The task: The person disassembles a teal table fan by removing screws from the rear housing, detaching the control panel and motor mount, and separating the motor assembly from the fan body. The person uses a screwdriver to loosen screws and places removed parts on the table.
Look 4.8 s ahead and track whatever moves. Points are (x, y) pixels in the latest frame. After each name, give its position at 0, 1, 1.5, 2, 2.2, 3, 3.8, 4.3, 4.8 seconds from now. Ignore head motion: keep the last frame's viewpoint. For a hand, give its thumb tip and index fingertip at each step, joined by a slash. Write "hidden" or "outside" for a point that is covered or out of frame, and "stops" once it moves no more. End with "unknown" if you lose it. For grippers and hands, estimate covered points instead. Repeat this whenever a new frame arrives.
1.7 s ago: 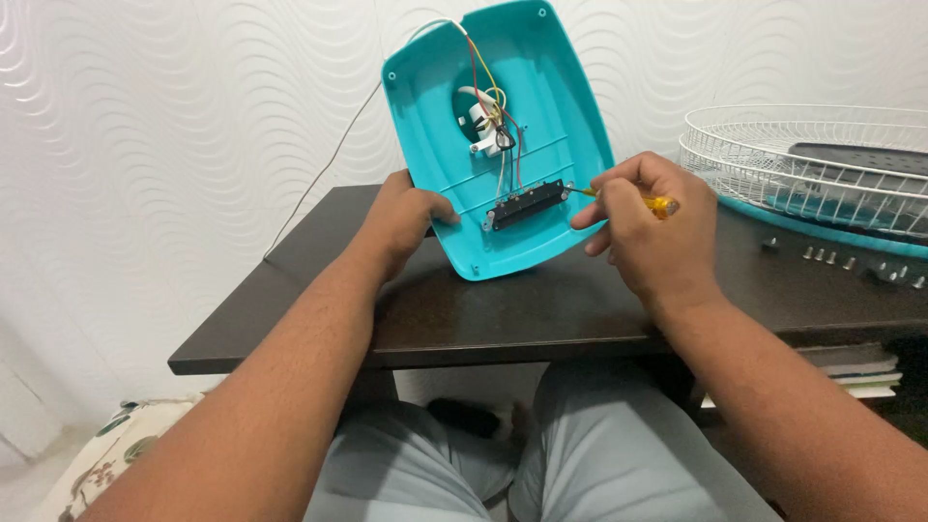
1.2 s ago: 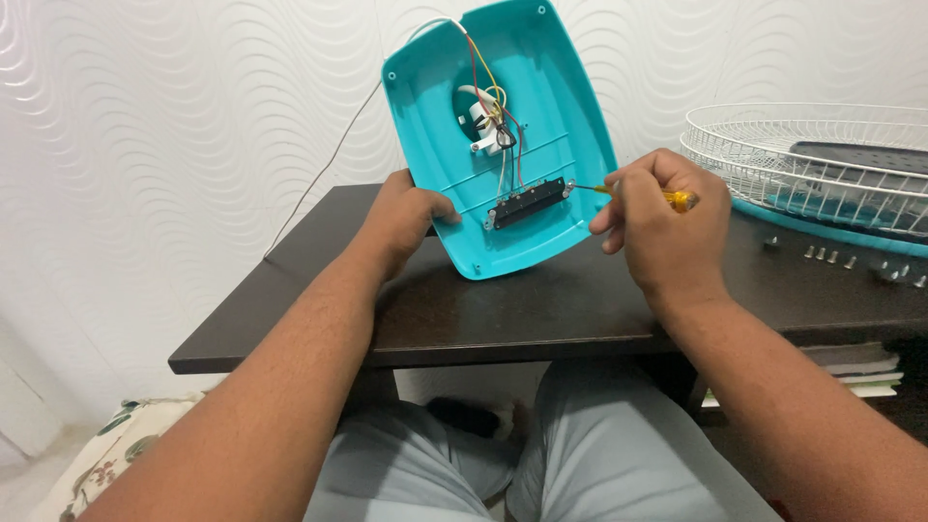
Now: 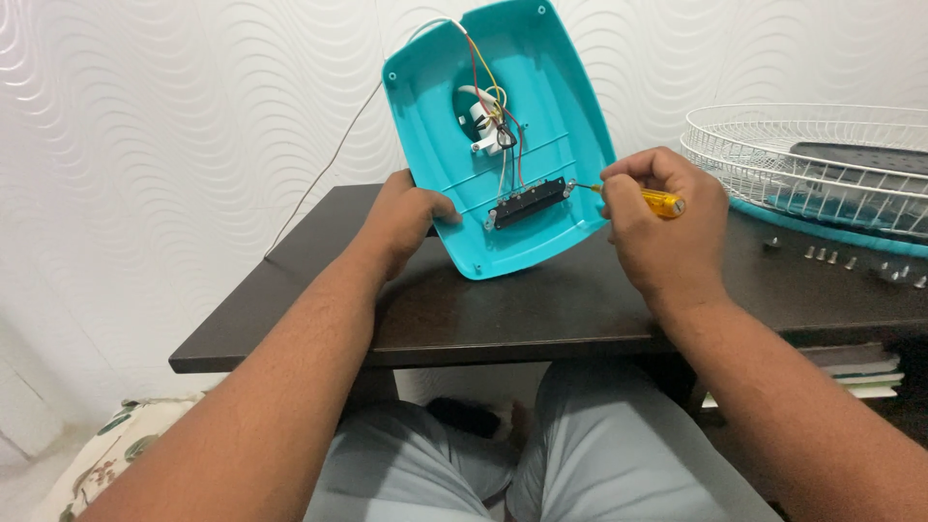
yellow-handled screwdriver: (642, 199) (645, 200) (647, 193) (625, 210) (609, 227) (623, 209) (624, 215) (629, 208) (630, 209)
right hand: (618, 179)/(604, 179) (622, 179)/(604, 190) (614, 162)/(599, 206) (592, 196)/(604, 225) (573, 214)/(599, 223) (583, 209)/(594, 197) (604, 199)/(610, 203) (605, 202)/(607, 187) (603, 195)/(617, 202)

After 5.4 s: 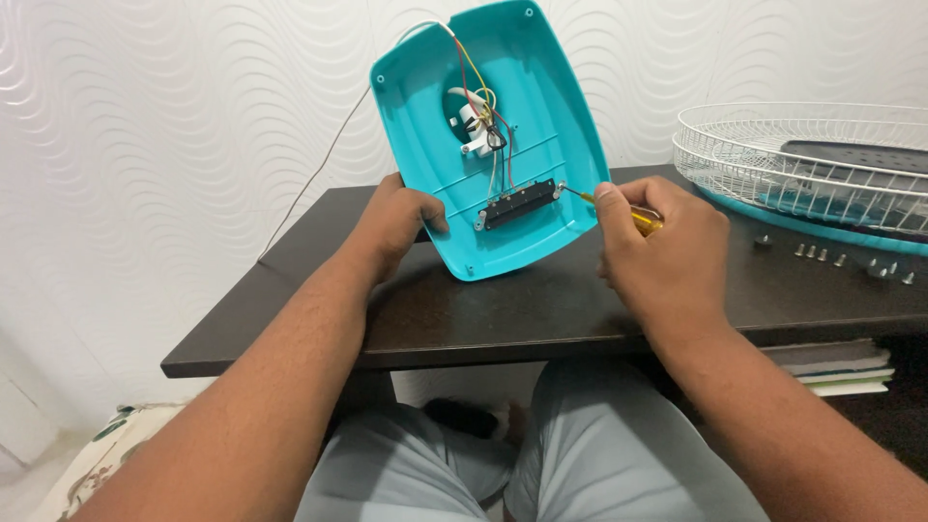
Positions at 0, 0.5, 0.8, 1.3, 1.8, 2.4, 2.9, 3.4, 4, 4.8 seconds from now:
yellow-handled screwdriver: (624, 212) (621, 208) (622, 209) (624, 212) (613, 200) (612, 199) (612, 193) (618, 202) (612, 196) (608, 203)
right hand: (602, 190)/(603, 211) (610, 200)/(607, 209) (605, 186)/(606, 218) (600, 203)/(600, 202) (573, 199)/(605, 187) (582, 201)/(595, 181) (587, 202)/(600, 183) (588, 193)/(611, 193) (588, 196)/(611, 193) (579, 209)/(580, 195)

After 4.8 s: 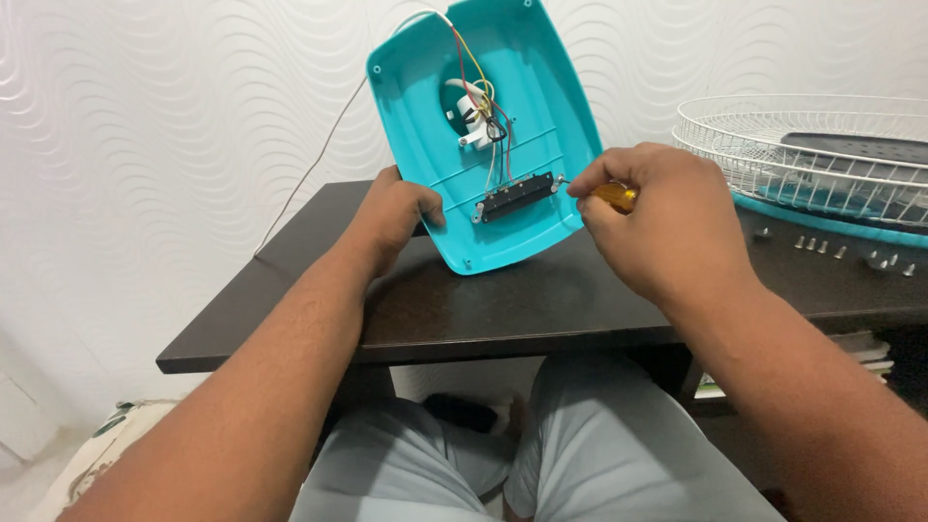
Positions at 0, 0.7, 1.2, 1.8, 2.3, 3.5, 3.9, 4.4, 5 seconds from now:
yellow-handled screwdriver: (609, 193) (620, 187) (614, 191) (617, 196) (622, 187) (577, 163) (569, 165) (566, 171) (571, 173)
right hand: (580, 198)/(581, 184) (593, 193)/(605, 173) (583, 181)/(607, 182) (587, 176)/(610, 185) (604, 181)/(616, 182) (557, 174)/(582, 182) (559, 178)/(575, 173) stops

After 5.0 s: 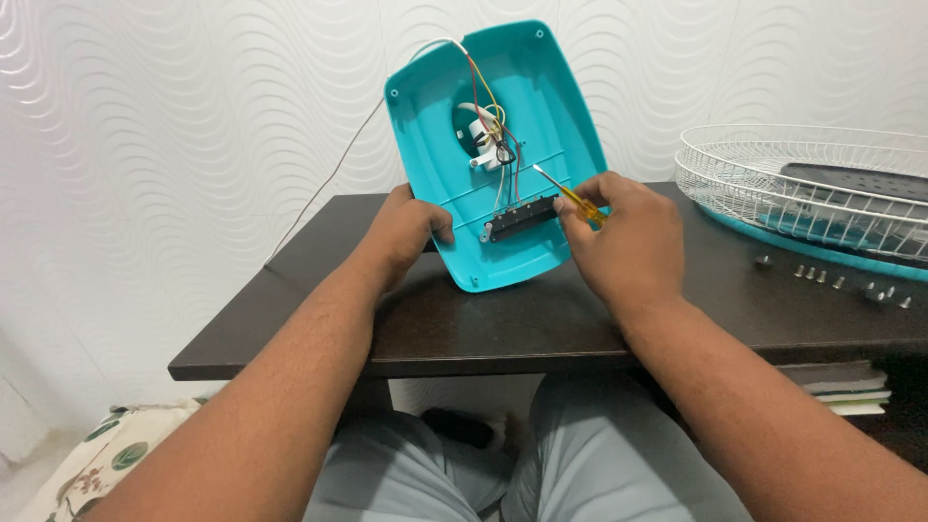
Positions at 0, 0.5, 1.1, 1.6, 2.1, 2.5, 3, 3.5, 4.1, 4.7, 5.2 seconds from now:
yellow-handled screwdriver: (576, 200) (575, 200) (573, 199) (579, 198) (635, 237) (902, 274) outside outside outside outside outside
right hand: (563, 203)/(582, 200) (566, 207)/(579, 193) (576, 216)/(580, 196) (575, 215)/(588, 205) (618, 247)/(631, 237) (865, 283)/(864, 285) (912, 317)/(908, 318) (889, 310)/(887, 315) (888, 310)/(882, 320) (886, 307)/(880, 314) (888, 314)/(890, 314)

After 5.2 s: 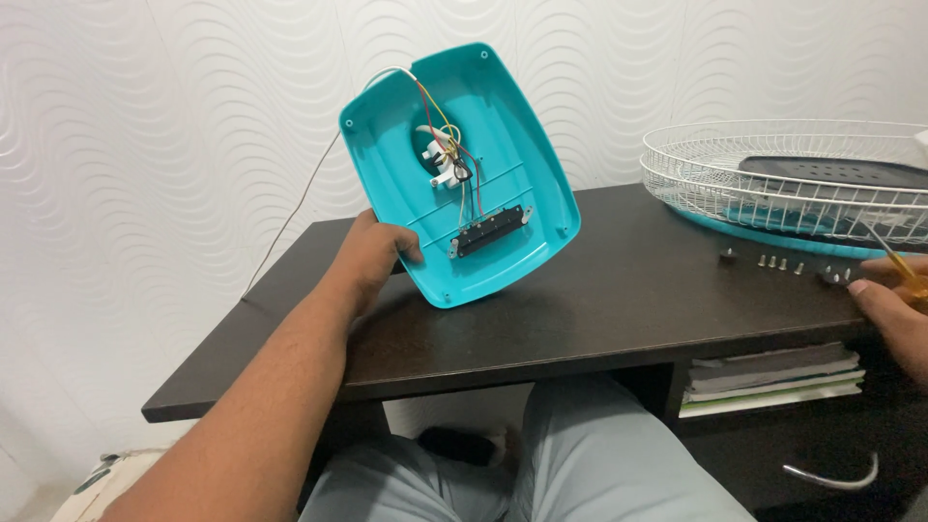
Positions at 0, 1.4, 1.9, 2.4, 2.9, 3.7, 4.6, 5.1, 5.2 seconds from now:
yellow-handled screwdriver: (900, 265) (521, 175) (539, 191) (543, 194) (540, 208) (567, 191) (562, 189) (531, 202) (539, 200)
black switch control panel: (490, 231) (490, 231) (499, 232) (506, 233) (507, 238) (521, 192) (519, 201) (507, 211) (512, 211)
left hand: (413, 249)/(416, 231) (420, 240)/(439, 222) (430, 257)/(453, 219) (433, 261)/(454, 221) (434, 260)/(455, 216) (448, 263)/(478, 214) (463, 255)/(487, 223) stops
right hand: (855, 291)/(858, 291) (493, 180)/(525, 152) (507, 202)/(521, 196) (507, 209)/(534, 198) (515, 202)/(557, 200) (516, 192)/(552, 170) (512, 201)/(538, 180) (502, 205)/(534, 178) (511, 205)/(537, 175)

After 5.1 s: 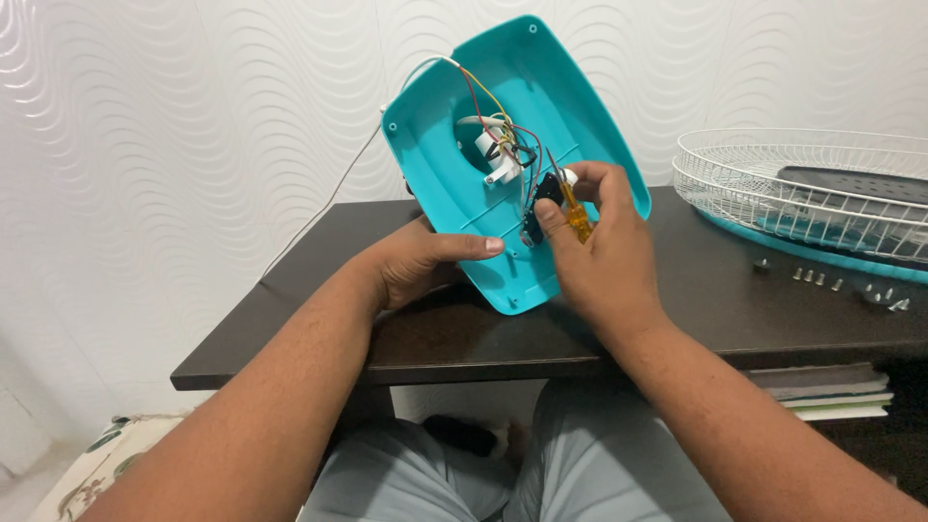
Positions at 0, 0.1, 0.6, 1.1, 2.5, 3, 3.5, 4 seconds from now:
yellow-handled screwdriver: (570, 200) (578, 199) (600, 196) (602, 191) (600, 188) (565, 207) (556, 211) (542, 220)
black switch control panel: (545, 207) (550, 207) (571, 209) (567, 201) (556, 213) (535, 218) (542, 218) (543, 214)
right hand: (540, 201)/(574, 175) (549, 201)/(577, 173) (573, 201)/(583, 176) (568, 181)/(573, 181) (532, 213)/(591, 158) (512, 230)/(551, 182) (506, 242)/(555, 176) (509, 240)/(550, 186)

